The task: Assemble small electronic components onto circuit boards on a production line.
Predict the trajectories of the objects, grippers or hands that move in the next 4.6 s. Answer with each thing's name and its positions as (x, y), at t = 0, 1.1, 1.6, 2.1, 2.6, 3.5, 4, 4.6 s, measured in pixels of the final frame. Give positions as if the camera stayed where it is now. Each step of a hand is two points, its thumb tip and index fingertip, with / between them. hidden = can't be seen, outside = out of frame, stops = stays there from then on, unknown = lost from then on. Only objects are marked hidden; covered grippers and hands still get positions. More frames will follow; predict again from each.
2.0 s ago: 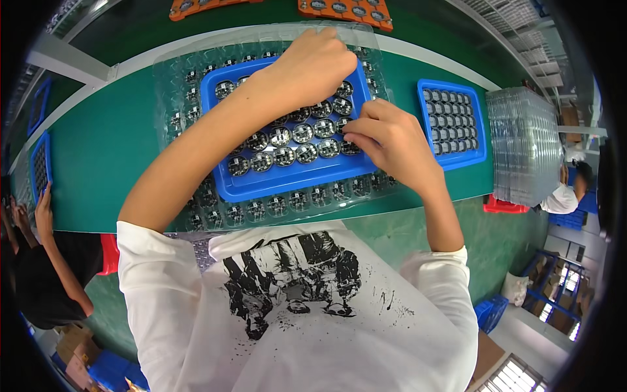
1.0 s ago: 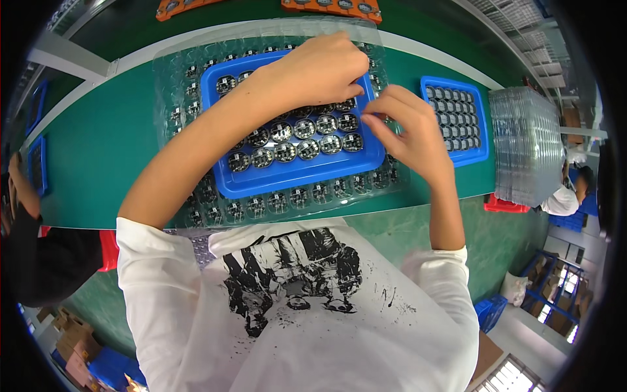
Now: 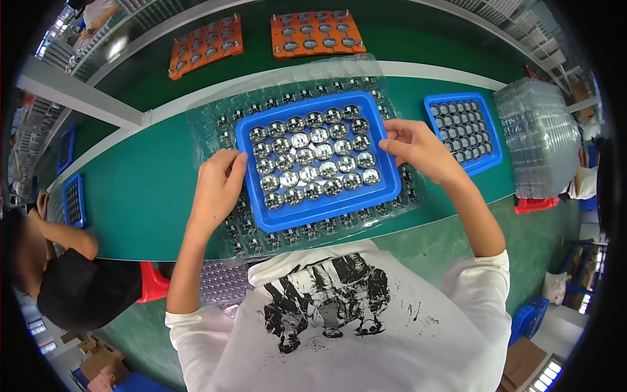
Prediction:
blue plastic tray of round parts: (317, 160) (341, 132) (366, 49) (404, 22) (381, 25) stops
orange twelve-slot fixture: (206, 46) (206, 46) (206, 46) (189, 53) (181, 57) (199, 54) (211, 93) (249, 220)
orange twelve-slot fixture: (316, 34) (316, 34) (316, 34) (316, 34) (316, 34) (271, 33) (335, 53) (374, 188)
left hand: (243, 154)/(238, 160) (261, 105)/(263, 120) (204, 60)/(210, 60) (159, 50)/(145, 62) (153, 56)/(147, 61) (157, 40)/(166, 45) (153, 91)/(170, 91) (179, 213)/(196, 206)
right hand: (380, 146)/(374, 132) (394, 103)/(398, 108) (425, 48)/(425, 55) (450, 44)/(446, 45) (459, 44)/(460, 51) (318, 11)/(310, 18) (394, 32)/(384, 39) (430, 151)/(416, 150)

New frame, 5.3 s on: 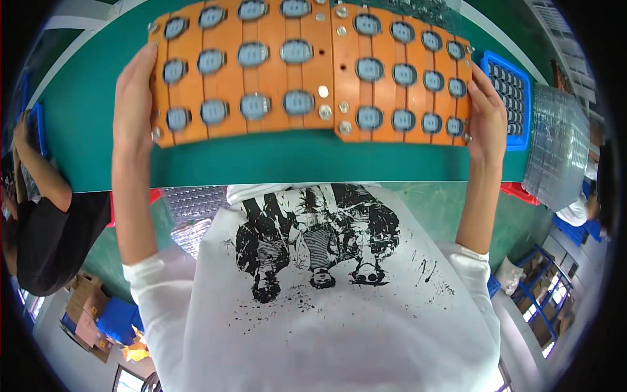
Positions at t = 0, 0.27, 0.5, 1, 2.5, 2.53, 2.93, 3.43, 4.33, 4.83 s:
orange twelve-slot fixture: (240, 65) (245, 48) (253, 66) (250, 64) (241, 92) stops
orange twelve-slot fixture: (405, 74) (409, 69) (413, 89) stops
clear plastic blister tray of circuit boards: (416, 10) outside outside stops
small round circuit board: hidden hidden hidden hidden (455, 18) (454, 34) (455, 63) stops
small round circuit board: hidden hidden hidden hidden outside outside outside (177, 56) stops
left hand: (150, 51)/(169, 47) (160, 26)/(177, 28) (161, 44)/(182, 42) (163, 38)/(175, 35) outside outside outside (167, 67)/(165, 62) (167, 68)/(165, 61) outside
right hand: (470, 83)/(463, 63) (470, 84)/(465, 61) (471, 102)/(468, 78) (474, 103)/(478, 77) (463, 26)/(461, 20) (465, 42)/(463, 36) (466, 74)/(467, 70) (471, 32)/(469, 29) outside (419, 3)/(421, 0)

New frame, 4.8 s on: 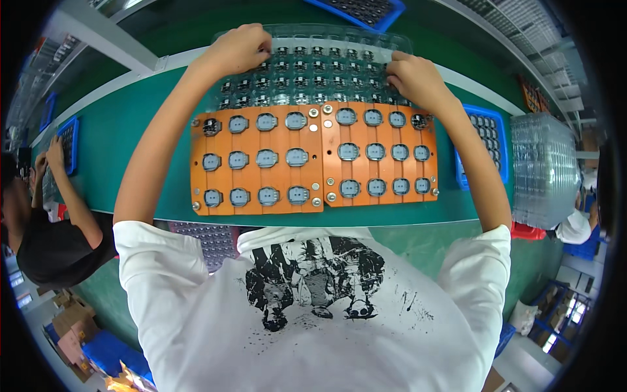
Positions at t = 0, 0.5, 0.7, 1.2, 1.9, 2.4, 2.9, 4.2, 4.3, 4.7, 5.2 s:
small round circuit board: (389, 71) (395, 118) stops
small round circuit board: (266, 52) (231, 95) (224, 118) (240, 120) stops
small round circuit board: hidden hidden hidden hidden hidden hidden (368, 54) (343, 113) stops
small round circuit board: hidden hidden hidden hidden hidden hidden (304, 49) (270, 118) (271, 118) (274, 116) hidden
left hand: (263, 50)/(262, 45) (221, 99)/(222, 94) (217, 125)/(216, 117) (230, 128)/(227, 124) (257, 72)/(252, 68) (286, 37)/(284, 37) (293, 52)/(295, 46) (260, 122)/(254, 118) (259, 125)/(253, 121) (256, 124)/(255, 120) (249, 122)/(258, 117)
right hand: (391, 75)/(393, 72) (410, 125)/(409, 120) (418, 124)/(413, 118) (412, 121)/(410, 114) (386, 121)/(381, 115) (395, 78)/(395, 75) (372, 56)/(372, 53) (354, 118)/(358, 115) stops

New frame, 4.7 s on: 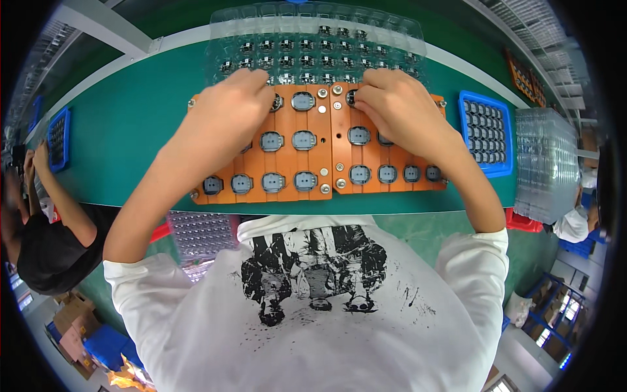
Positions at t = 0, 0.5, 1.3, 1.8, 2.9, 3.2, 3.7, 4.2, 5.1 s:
small round circuit board: hidden hidden hidden hidden (412, 59) (402, 40) (386, 45) (387, 119) (365, 135)
left hand: (255, 111)/(254, 106) (247, 109)/(257, 102) (299, 103)/(299, 96) (268, 117)/(266, 98) (202, 58)/(203, 50) (210, 55)/(212, 46) (240, 40)/(241, 35) (193, 145)/(192, 140) (267, 78)/(256, 76)

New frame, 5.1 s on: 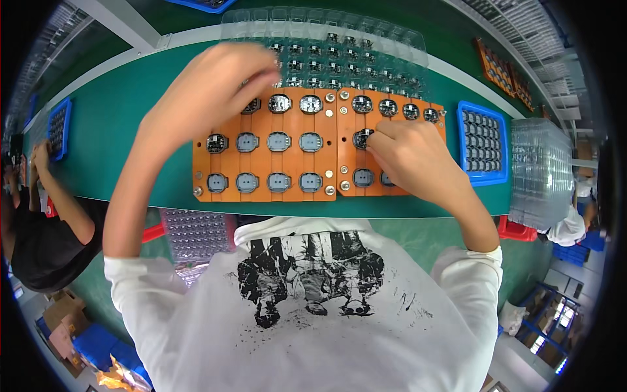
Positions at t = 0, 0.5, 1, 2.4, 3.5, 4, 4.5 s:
small round circuit board: hidden hidden (234, 144) (241, 146) (243, 147) (251, 141) (237, 146)
left hand: (271, 79)/(259, 77) (321, 26)/(315, 20) (227, 154)/(229, 146) (224, 164)/(234, 148) (227, 169)/(233, 155) (239, 158)/(236, 150) (332, 34)/(331, 29)
right hand: (379, 151)/(386, 150) (370, 151)/(370, 146) (406, 149)/(406, 143) (370, 151)/(371, 146) (364, 154)/(369, 150) (368, 148)/(372, 141) (364, 45)/(362, 40)

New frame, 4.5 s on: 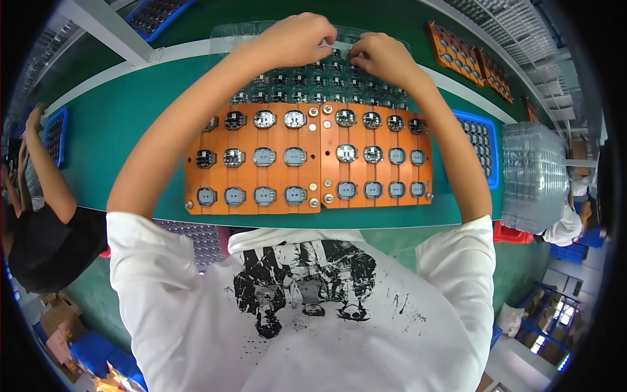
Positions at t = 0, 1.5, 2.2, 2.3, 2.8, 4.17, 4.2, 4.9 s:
small round circuit board: (351, 56) (393, 153) stops
small round circuit board: (331, 47) (279, 122) (260, 152) (261, 153) hidden (268, 159) stops
small round circuit board: hidden hidden hidden hidden (289, 150) (304, 157) stops
small round circuit board: hidden hidden hidden hidden hidden (324, 60) (322, 59) (387, 103)
left hand: (325, 48)/(324, 43) (267, 124)/(265, 116) (242, 160)/(240, 155) (239, 152)/(238, 149) (274, 160)/(277, 155) (262, 62)/(263, 53) (267, 62)/(267, 54) (289, 58)/(284, 55)
right hand: (356, 58)/(354, 53) (405, 161)/(405, 155) (423, 157)/(422, 153) (427, 160)/(425, 155) (427, 166)/(424, 156) (327, 63)/(329, 59) (326, 61)/(328, 57) (401, 119)/(404, 114)

